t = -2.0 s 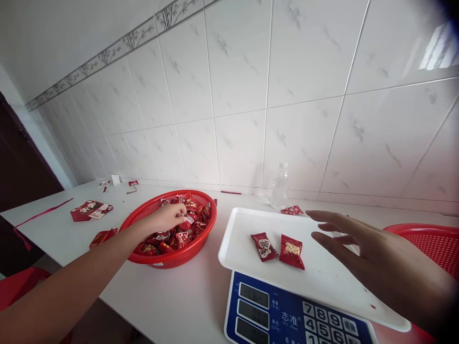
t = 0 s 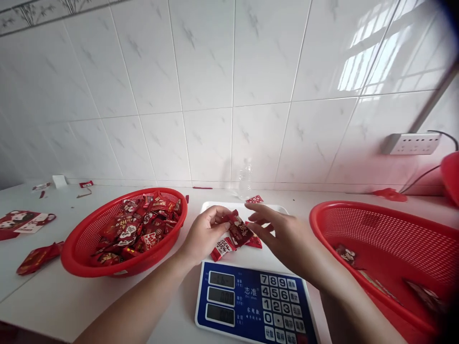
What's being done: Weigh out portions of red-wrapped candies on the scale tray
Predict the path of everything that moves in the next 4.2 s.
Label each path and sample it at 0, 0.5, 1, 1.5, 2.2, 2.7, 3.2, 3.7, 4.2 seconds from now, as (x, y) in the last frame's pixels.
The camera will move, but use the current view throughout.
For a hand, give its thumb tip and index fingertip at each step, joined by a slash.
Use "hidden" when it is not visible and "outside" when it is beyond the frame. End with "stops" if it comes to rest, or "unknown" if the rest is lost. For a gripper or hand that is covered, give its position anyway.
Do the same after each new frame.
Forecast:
long dark red candy: (239, 229) (250, 248) (252, 249) (252, 249) (252, 249) (252, 249) (252, 249) (267, 252) (266, 251)
dark red candy with white lettering: hidden hidden hidden hidden (169, 217) (182, 207) (239, 232) (232, 229) (225, 226)
left hand: (232, 222)/(234, 216) (249, 255)/(246, 226) (249, 221)/(239, 200) (180, 211)/(179, 206) (175, 224)/(178, 223) (179, 203)/(183, 200) (251, 239)/(246, 218) (264, 240)/(257, 215) (173, 221)/(174, 216)
right hand: (252, 223)/(243, 209) (259, 218)/(251, 205) (261, 221)/(252, 207) (261, 221)/(254, 210) (259, 222)/(251, 210) (257, 223)/(250, 211) (264, 219)/(254, 206) (264, 219)/(254, 205) (262, 220)/(255, 208)

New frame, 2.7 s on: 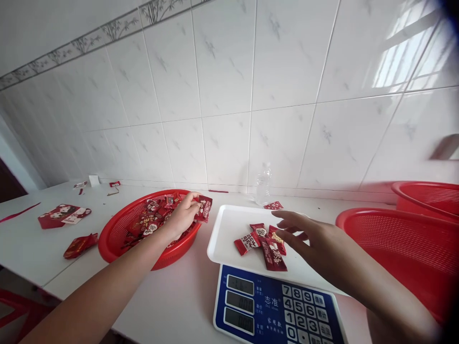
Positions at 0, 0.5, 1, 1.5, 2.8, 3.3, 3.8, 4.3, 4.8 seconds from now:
long dark red candy: (273, 254) (273, 254) (290, 259) stops
dark red candy with white lettering: (203, 207) (256, 236) (250, 233) (244, 229) stops
red candy with white circle print: hidden hidden hidden hidden hidden hidden hidden (168, 213) (228, 216)
left hand: (199, 204)/(202, 201) (272, 245)/(265, 223) (286, 247)/(277, 220) (192, 221)/(193, 216) (269, 257)/(269, 231) (186, 228)/(194, 223) unknown
right hand: (279, 228)/(271, 215) (288, 225)/(276, 211) (288, 225)/(276, 209) (285, 226)/(277, 213) (290, 224)/(279, 209) (289, 224)/(279, 212) (288, 227)/(279, 213) (287, 227)/(278, 215) (274, 227)/(266, 216)

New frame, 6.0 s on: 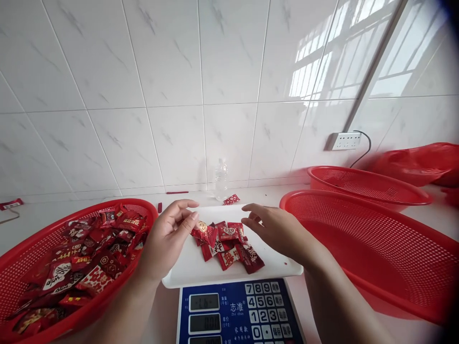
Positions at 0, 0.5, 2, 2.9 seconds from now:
red candy with gold label: (204, 232) (174, 209) (183, 219) (182, 219)
left hand: (197, 211)/(198, 205) (145, 195)/(143, 190) (149, 200)/(149, 196) (148, 200)/(150, 197)
right hand: (245, 218)/(243, 213) (243, 251)/(235, 226) (232, 232)/(228, 219) (198, 260)/(193, 229)

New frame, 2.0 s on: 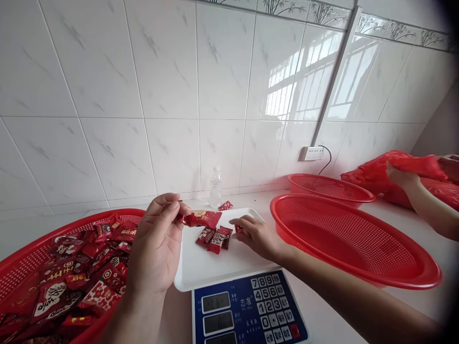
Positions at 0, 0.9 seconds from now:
right hand: (235, 233)/(229, 223) (207, 262)/(198, 235)

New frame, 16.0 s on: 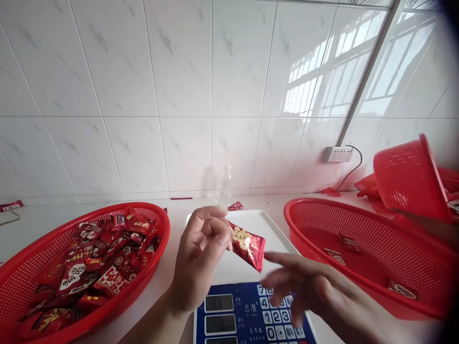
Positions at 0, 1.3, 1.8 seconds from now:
red candy with gold label: (246, 245) (238, 223) (247, 241)
left hand: (225, 228)/(225, 218) (238, 219)/(246, 217) (256, 238)/(257, 240)
right hand: (313, 282)/(270, 259) (248, 234)/(245, 246) (257, 225)/(260, 241)

